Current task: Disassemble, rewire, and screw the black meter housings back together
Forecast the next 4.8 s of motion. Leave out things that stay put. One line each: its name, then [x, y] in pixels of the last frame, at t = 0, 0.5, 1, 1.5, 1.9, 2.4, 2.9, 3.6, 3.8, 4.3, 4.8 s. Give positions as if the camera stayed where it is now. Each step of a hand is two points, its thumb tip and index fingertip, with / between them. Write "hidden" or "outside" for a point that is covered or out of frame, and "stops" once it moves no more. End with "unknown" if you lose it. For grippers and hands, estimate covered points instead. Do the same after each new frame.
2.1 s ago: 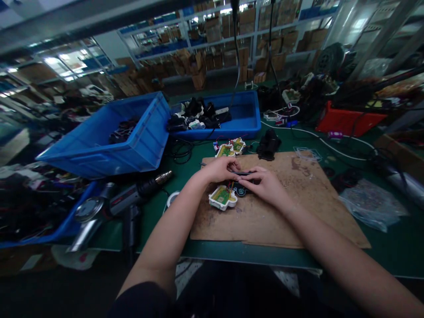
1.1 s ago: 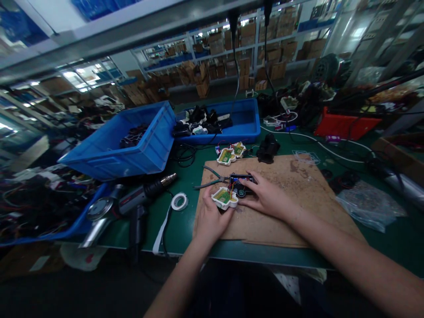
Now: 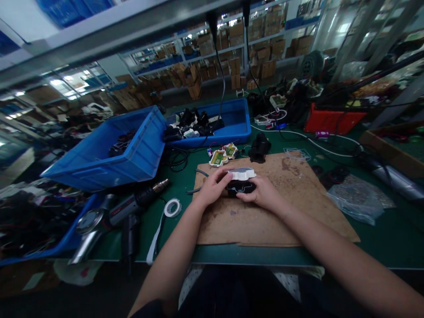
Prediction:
left hand: [232, 175]/[235, 169] [226, 172]/[230, 170] [219, 172]/[222, 172] [234, 188]/[233, 180] [234, 185]/[238, 181] [232, 191]/[230, 183] [236, 185]/[238, 182] [228, 187]/[225, 172] [233, 188]/[234, 171] [232, 181]/[236, 175] [234, 187]/[234, 177]

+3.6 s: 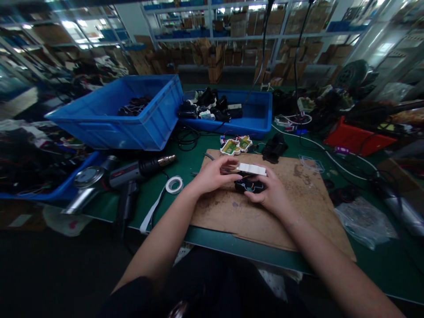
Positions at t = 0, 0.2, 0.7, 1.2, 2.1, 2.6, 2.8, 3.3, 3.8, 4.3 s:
white meter display with green circuit board: [252, 169] [251, 169] [251, 170] [251, 172] [252, 171] [254, 171] [255, 170] [256, 173] [253, 176] [252, 178]
left hand: [240, 178]/[240, 163] [245, 180]/[249, 164] [242, 174]/[248, 168] [245, 180]/[246, 170] [245, 171]/[246, 166] [247, 170]/[249, 166] [248, 171]/[250, 168] [249, 174]/[250, 167] [249, 179]/[251, 169] [247, 182]/[251, 172]
right hand: [244, 194]/[248, 182] [245, 194]/[249, 182] [245, 194]/[249, 183] [245, 194]/[249, 183] [246, 187]/[249, 179] [248, 183]/[251, 180] [248, 184]/[252, 180] [251, 186]/[256, 177] [250, 188]/[261, 167] [249, 190]/[258, 171]

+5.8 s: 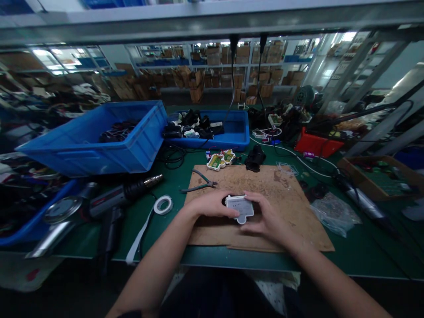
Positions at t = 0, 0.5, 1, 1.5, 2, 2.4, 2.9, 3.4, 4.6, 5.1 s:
white meter display with green circuit board: [240, 208] [235, 228] hidden hidden hidden hidden hidden hidden hidden hidden
black meter housing: [229, 202] [234, 215] [248, 216] [242, 218] [242, 218] [242, 217] [243, 217] [242, 217] stops
black and silver electric screwdriver: [364, 204] [364, 204] [364, 204] [364, 204] [354, 189] [355, 192] [380, 197] outside hidden [330, 180]
left hand: [239, 216]/[242, 198] [230, 233]/[235, 208] [236, 223]/[246, 209] [237, 227]/[245, 215] [235, 225]/[241, 216] [236, 225]/[242, 217] [236, 225]/[242, 216] [239, 223]/[243, 217] [243, 215]/[244, 200] [239, 212]/[245, 208]
right hand: [243, 227]/[246, 197] [247, 231]/[243, 202] [251, 231]/[250, 210] [249, 236]/[245, 217] [361, 192]/[354, 188] [350, 195]/[358, 195] unknown

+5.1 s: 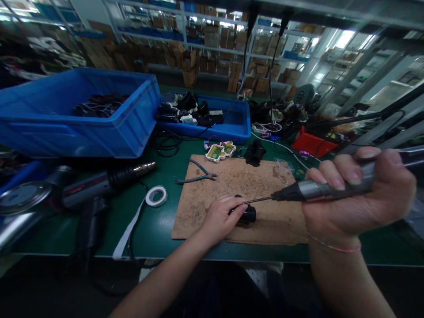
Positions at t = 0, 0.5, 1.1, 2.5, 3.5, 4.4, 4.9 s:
black meter housing: [244, 214] [245, 214] [242, 213] [242, 214] [259, 226] stops
black and silver electric screwdriver: [354, 181] [344, 182] [351, 187] [310, 184] [369, 167] hidden hidden
left hand: [245, 207]/[250, 203] [247, 208]/[249, 208] [253, 229]/[246, 194] [244, 223]/[247, 210] [266, 240]/[266, 217] [246, 210]/[244, 219] [241, 228]/[246, 224]
right hand: [398, 158]/[364, 157] [378, 153]/[355, 162] [398, 137]/[371, 165] [259, 198]/[263, 188] [332, 152]/[328, 156] unknown

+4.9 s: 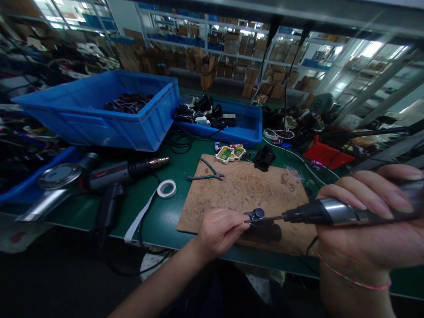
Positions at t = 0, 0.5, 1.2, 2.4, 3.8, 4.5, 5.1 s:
black meter housing: [262, 229] [262, 229] [261, 226] [265, 226] [271, 233] [271, 228] [264, 230]
black and silver electric screwdriver: hidden [339, 193] [287, 168] [339, 170] hidden outside [396, 196]
left hand: [245, 228]/[250, 224] [259, 245]/[244, 201] [256, 241]/[267, 227] [260, 242]/[270, 230] [266, 226]/[269, 223] [273, 237]/[272, 210] [265, 241]/[267, 222]

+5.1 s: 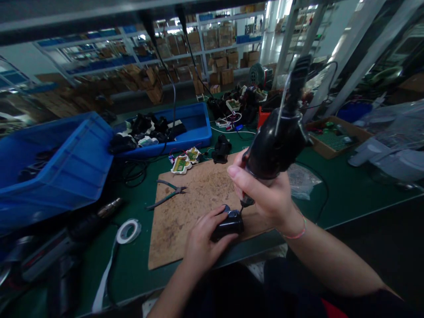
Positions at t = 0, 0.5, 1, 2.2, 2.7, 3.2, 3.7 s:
black and silver electric screwdriver: [268, 157] [249, 160] [285, 142] [259, 155] [264, 150] [269, 160] [249, 186]
left hand: [233, 235]/[228, 216] [232, 236]/[228, 216] [232, 237]/[228, 217] [207, 209]/[206, 199] [212, 195]/[211, 183] [207, 203]/[209, 200] [205, 212]/[206, 212]
right hand: [226, 173]/[236, 174] [209, 183]/[220, 183] [265, 131]/[265, 137] [260, 129]/[252, 140] [261, 129]/[258, 138] [275, 136]/[265, 141] [256, 158]/[246, 163]

